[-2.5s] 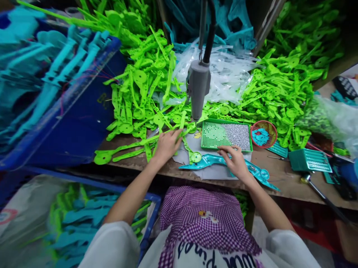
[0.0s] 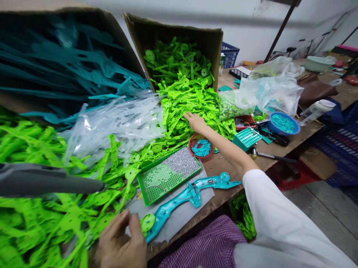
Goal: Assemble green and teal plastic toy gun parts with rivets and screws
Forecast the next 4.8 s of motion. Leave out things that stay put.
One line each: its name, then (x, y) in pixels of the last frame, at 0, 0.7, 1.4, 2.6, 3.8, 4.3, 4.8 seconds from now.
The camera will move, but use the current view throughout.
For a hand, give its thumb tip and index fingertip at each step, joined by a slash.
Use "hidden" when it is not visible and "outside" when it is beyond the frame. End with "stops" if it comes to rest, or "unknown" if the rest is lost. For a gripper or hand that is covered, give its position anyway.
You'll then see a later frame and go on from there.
green plastic arm with disc: hidden (214, 119) (202, 146) (207, 160) (231, 163) (227, 166) (226, 168)
left hand: (138, 214)/(125, 213) (176, 162)/(169, 155) (196, 158)/(191, 152) (202, 163)/(202, 157) (194, 202)/(188, 204) (203, 210)/(199, 213) (224, 174)/(225, 175)
right hand: (192, 121)/(186, 118) (228, 98)/(224, 104) (211, 126)/(209, 131) (220, 163)/(215, 156) (228, 165)/(231, 168) (226, 170)/(230, 167) (247, 168)/(243, 178)

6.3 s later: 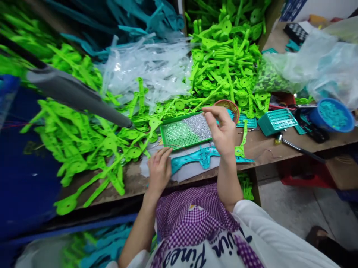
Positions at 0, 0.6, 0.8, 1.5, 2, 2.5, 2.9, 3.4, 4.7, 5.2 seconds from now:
teal plastic toy body: (202, 156) (199, 156) (200, 156) (199, 158) (198, 158) (191, 160) (197, 155) (215, 157) (219, 157) (219, 157)
green plastic arm with disc: (148, 156) (148, 156) (148, 156) (148, 156) (148, 156) (150, 167) (146, 154) (160, 160) (175, 164) (177, 166)
left hand: (171, 159)/(175, 149) (165, 156)/(171, 150) (156, 157)/(163, 154) (137, 174)/(139, 175) (138, 178)/(139, 180) (144, 165)/(142, 159) (135, 149)/(138, 148) (136, 146)/(140, 145) (179, 164)/(185, 159) (182, 168)/(186, 164)
right hand: (209, 119)/(201, 116) (202, 157)/(204, 139) (206, 153)/(207, 140) (209, 149)/(207, 150) (204, 155)/(203, 149) (157, 164)/(160, 167) (147, 162)/(148, 164) (170, 176)/(169, 177) (185, 161)/(187, 161) (189, 165)/(192, 165)

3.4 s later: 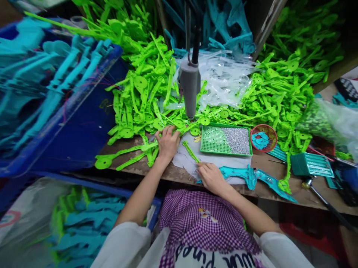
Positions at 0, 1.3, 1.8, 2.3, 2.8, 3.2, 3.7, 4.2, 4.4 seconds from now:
green plastic arm with disc: (193, 155) (205, 164) stops
left hand: (179, 134)/(182, 134) (210, 165)/(215, 163) (210, 171)/(214, 168) (214, 177)/(214, 182) (202, 182)/(197, 183) (197, 165)/(196, 160) (204, 170)/(204, 164) stops
right hand: (199, 173)/(197, 174) (216, 165)/(216, 166) (217, 170)/(218, 171) (226, 167)/(226, 176) (197, 186)/(196, 180) (203, 153)/(202, 155) (196, 149)/(197, 151) stops

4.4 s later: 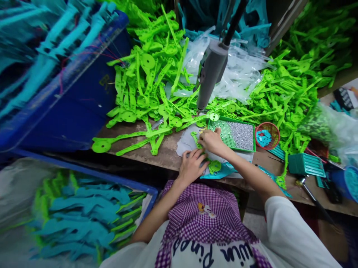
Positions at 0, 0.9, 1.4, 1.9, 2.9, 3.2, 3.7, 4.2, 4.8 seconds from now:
green plastic arm with disc: (206, 158) (206, 157) (206, 157) (205, 156) (206, 157) (207, 157) (207, 162) (204, 155) (201, 147)
left hand: (208, 162)/(207, 156) (208, 161)/(207, 157) (205, 162)/(207, 156) (205, 162)/(207, 156) (204, 163)/(206, 156) (196, 147)/(200, 144) (196, 141)/(199, 141) stops
right hand: (199, 140)/(201, 142) (199, 138)/(198, 137) (202, 141)/(201, 145) (201, 140)/(201, 144) (199, 139)/(199, 141) (200, 139)/(198, 141) (199, 143)/(198, 144) (201, 149)/(196, 146) (199, 146)/(197, 148)

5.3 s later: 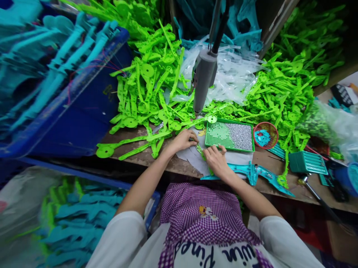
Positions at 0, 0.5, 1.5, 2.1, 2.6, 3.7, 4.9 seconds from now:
green plastic arm with disc: (201, 153) (204, 158) (207, 160) stops

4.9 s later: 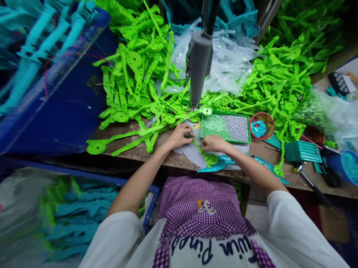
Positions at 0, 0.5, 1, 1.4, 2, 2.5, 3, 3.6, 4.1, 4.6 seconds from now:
green plastic arm with disc: (204, 153) (204, 153) (203, 153) (201, 151) (198, 147) stops
left hand: (192, 140)/(193, 139) (192, 139)/(192, 139) (192, 140)/(192, 140) (192, 140)/(193, 139) (193, 140)/(193, 139) (193, 142)/(193, 141) (192, 139)/(192, 139) (191, 139)/(192, 139) (177, 153)/(180, 148) (194, 140)/(195, 139)
right hand: (203, 150)/(204, 152) (202, 150)/(203, 153) (202, 151)/(202, 153) (201, 151)/(202, 153) (202, 150)/(200, 150) (201, 153)/(201, 153) (203, 157)/(198, 152) (202, 156)/(198, 153) (202, 156)/(200, 151) (201, 151)/(202, 152)

